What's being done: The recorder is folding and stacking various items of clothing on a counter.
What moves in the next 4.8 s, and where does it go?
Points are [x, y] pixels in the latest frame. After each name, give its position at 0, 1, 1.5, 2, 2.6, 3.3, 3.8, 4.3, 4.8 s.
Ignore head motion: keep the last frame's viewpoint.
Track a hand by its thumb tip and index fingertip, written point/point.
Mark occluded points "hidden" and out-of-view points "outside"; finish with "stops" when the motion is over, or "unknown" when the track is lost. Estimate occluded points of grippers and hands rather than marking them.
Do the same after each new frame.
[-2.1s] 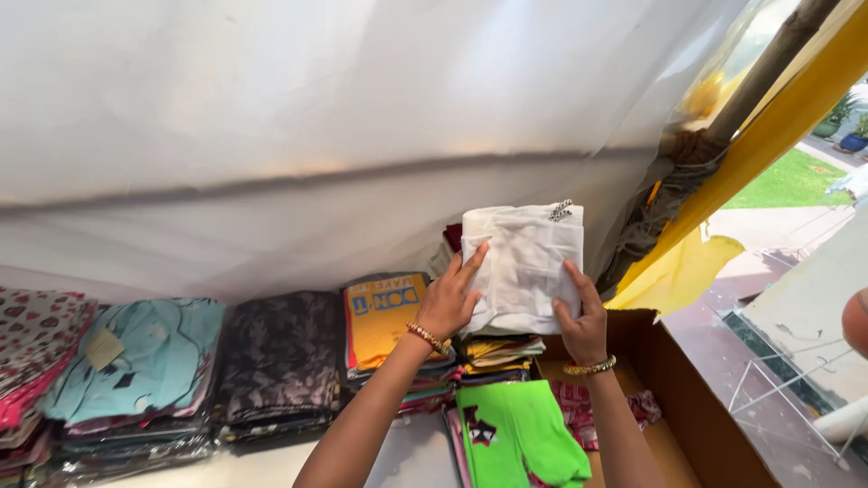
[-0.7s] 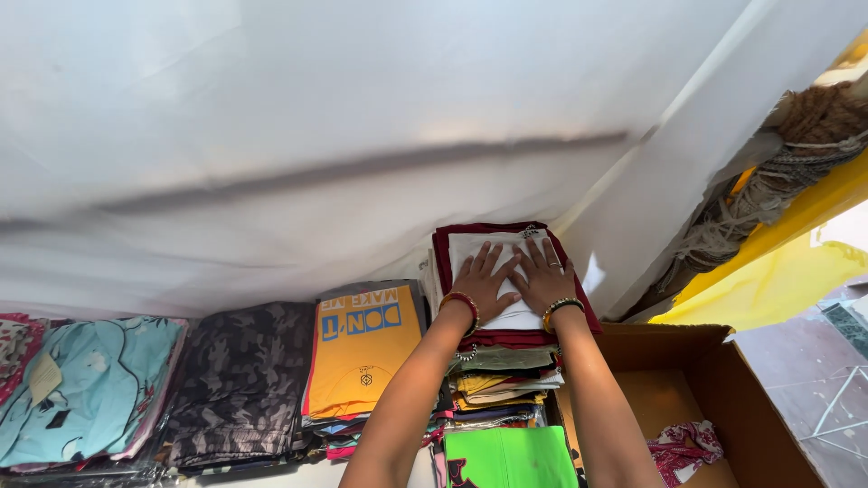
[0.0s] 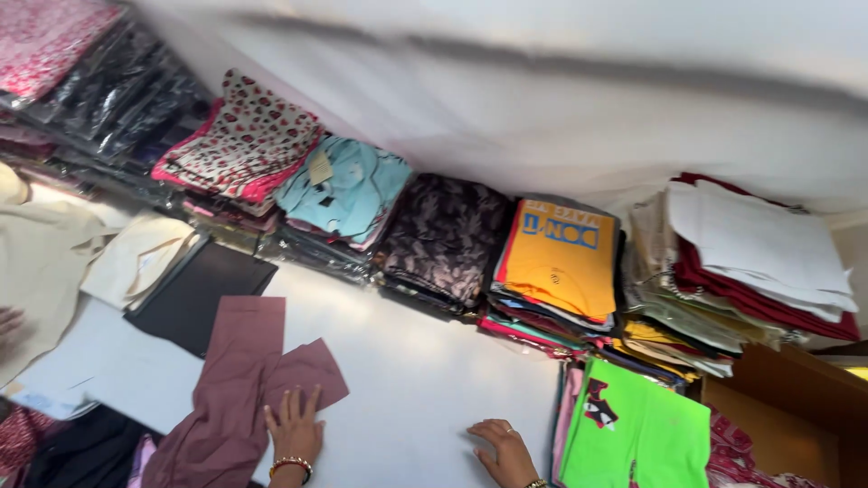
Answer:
mauve cargo pants: [241, 400] [318, 399] [322, 356] [385, 386] [353, 375] [322, 367] [294, 366] [288, 359] [274, 361]
left hand: [326, 424]/[323, 384] [268, 456]/[266, 434] [311, 405]/[345, 372] [332, 389]/[319, 330] [256, 320]/[265, 315] [332, 431]/[344, 411] [344, 445]/[365, 426] [327, 401]/[322, 394] [308, 416]/[311, 401]
right hand: [475, 451]/[469, 432] [338, 468]/[359, 420] [370, 425]/[391, 402] [425, 453]/[466, 450] [462, 473]/[476, 453] [387, 440]/[409, 404] [354, 450]/[373, 415] [327, 444]/[349, 406] [308, 448]/[307, 438]

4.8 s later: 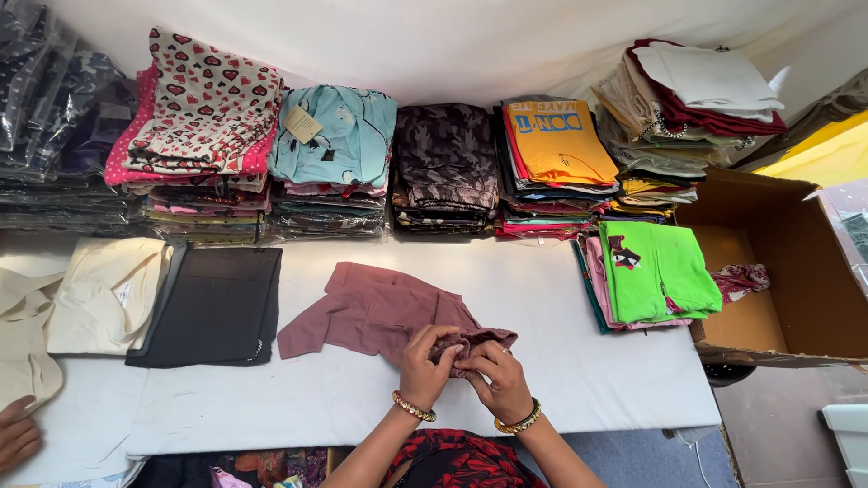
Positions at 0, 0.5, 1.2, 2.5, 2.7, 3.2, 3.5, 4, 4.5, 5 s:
mauve cargo pants: [393, 319] [399, 320] [503, 310] [459, 287] [460, 267] [437, 328] stops
left hand: [457, 344]/[453, 331] [480, 369]/[466, 345] [454, 344]/[421, 309] [327, 296]/[318, 293] [315, 306]/[319, 300] [292, 354]/[289, 354] [324, 350]/[310, 347] [320, 350]/[301, 343] [313, 353]/[298, 342] [312, 353]/[300, 341]
right hand: [464, 373]/[462, 363] [509, 340]/[517, 336] [640, 302]/[653, 296] [623, 261]/[624, 242] [614, 287]/[605, 273] [573, 352]/[577, 342] [566, 339]/[573, 336] [564, 361]/[554, 334] [570, 341]/[564, 335] [565, 359]/[562, 349]

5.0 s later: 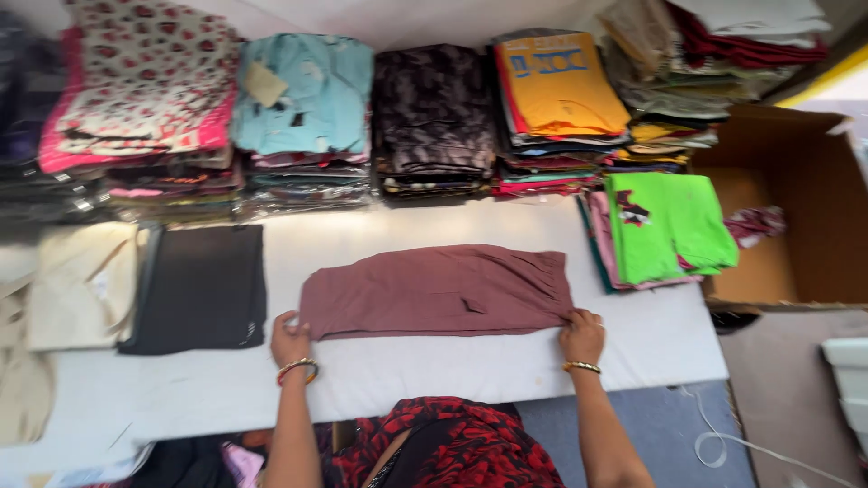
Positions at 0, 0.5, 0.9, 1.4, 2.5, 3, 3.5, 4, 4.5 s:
mauve cargo pants: [437, 291] [439, 292] [447, 290] [463, 246] [446, 303] [478, 304] [484, 302] stops
left hand: [308, 326]/[294, 315] [329, 318]/[309, 319] [322, 307]/[305, 307] [304, 253]/[289, 258] [329, 321]/[314, 293] [397, 317]/[391, 280] [436, 324]/[436, 301] [466, 317]/[462, 291] [535, 333]/[536, 318]
right hand: [570, 324]/[567, 314] [550, 313]/[570, 303] [555, 304]/[565, 305] [612, 240]/[614, 241] [578, 302]/[572, 302] [559, 310]/[573, 285] [535, 328]/[533, 314] [541, 311]/[533, 303] [565, 327]/[567, 309]

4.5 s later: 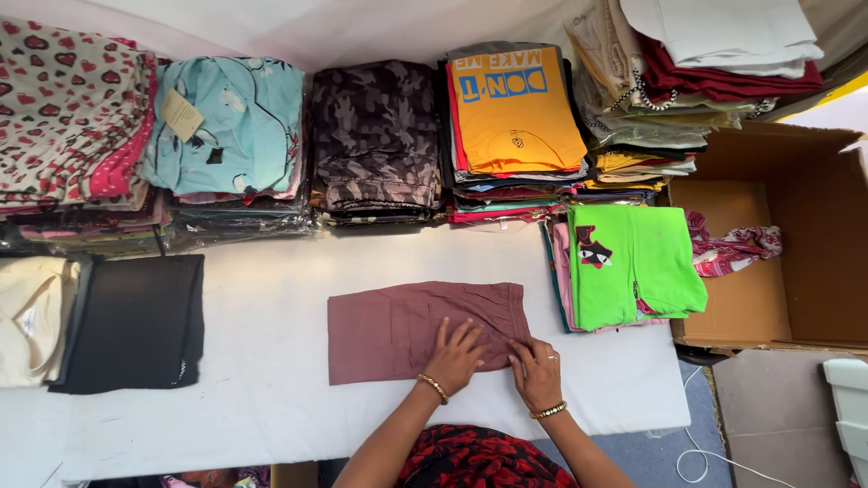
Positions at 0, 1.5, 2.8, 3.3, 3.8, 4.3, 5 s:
mauve cargo pants: [429, 331] [417, 329] [464, 329] [473, 328] stops
left hand: [481, 361]/[484, 344] [328, 333]/[316, 334] [513, 370]/[494, 320] [464, 347]/[476, 330] [464, 332]/[467, 307] [481, 334]/[475, 297] [479, 337]/[472, 300]
right hand: [510, 358]/[513, 339] [455, 324]/[461, 290] [515, 316]/[514, 306] [506, 322]/[521, 299] [484, 334]/[493, 304] [481, 332]/[493, 300] [518, 313]/[527, 296]

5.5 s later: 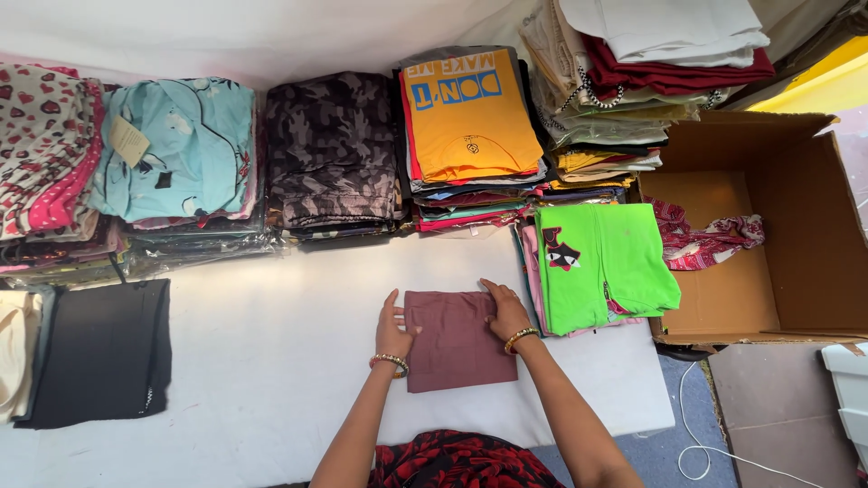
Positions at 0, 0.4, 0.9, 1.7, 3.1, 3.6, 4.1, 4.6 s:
mauve cargo pants: [457, 340] [460, 303] [439, 341] [444, 343] [436, 342] [438, 344] [438, 344] [440, 352]
left hand: [415, 329]/[397, 288] [419, 328]/[418, 315] [399, 377]/[414, 374] [474, 308]/[471, 310] [435, 341]/[417, 308] [434, 339]/[415, 309] [433, 339]/[416, 305] [425, 409]/[422, 327]
right hand: [487, 320]/[481, 280] [508, 312]/[508, 298] [500, 364]/[483, 340] [479, 366]/[491, 333] [438, 341]/[445, 305] [435, 345]/[442, 306] [436, 343]/[447, 302] [452, 392]/[451, 322]

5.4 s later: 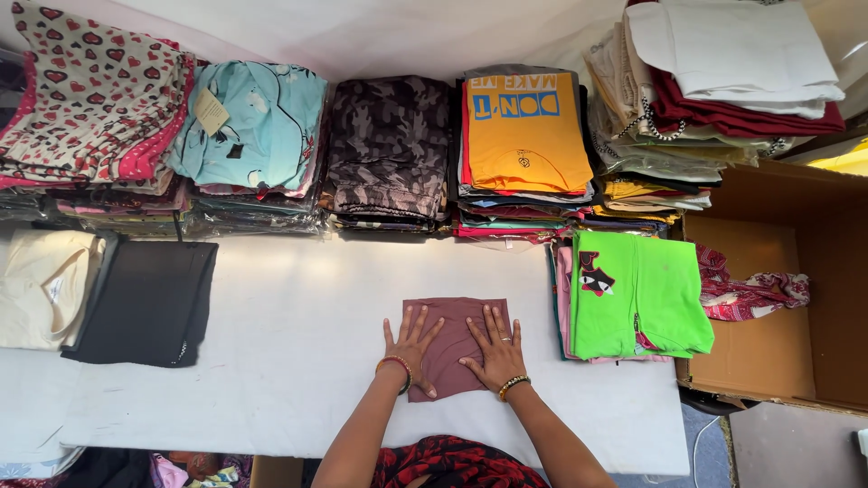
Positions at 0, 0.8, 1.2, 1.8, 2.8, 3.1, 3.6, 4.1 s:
mauve cargo pants: [456, 346] [459, 342] [474, 342] [454, 350] [453, 357] [454, 357] [532, 275] [584, 128]
left hand: [430, 403]/[441, 319] [482, 313]/[483, 282] [476, 317]/[473, 303] [429, 330]/[412, 325] [418, 335]/[418, 311] [424, 347]/[423, 309] [489, 298]/[505, 248] [545, 131]/[537, 79]
right hand: [457, 359]/[467, 317] [483, 376]/[524, 341] [506, 358]/[511, 343] [487, 320]/[499, 291] [477, 347]/[478, 311] [473, 356]/[471, 314] [543, 326]/[567, 264] [621, 117]/[617, 58]

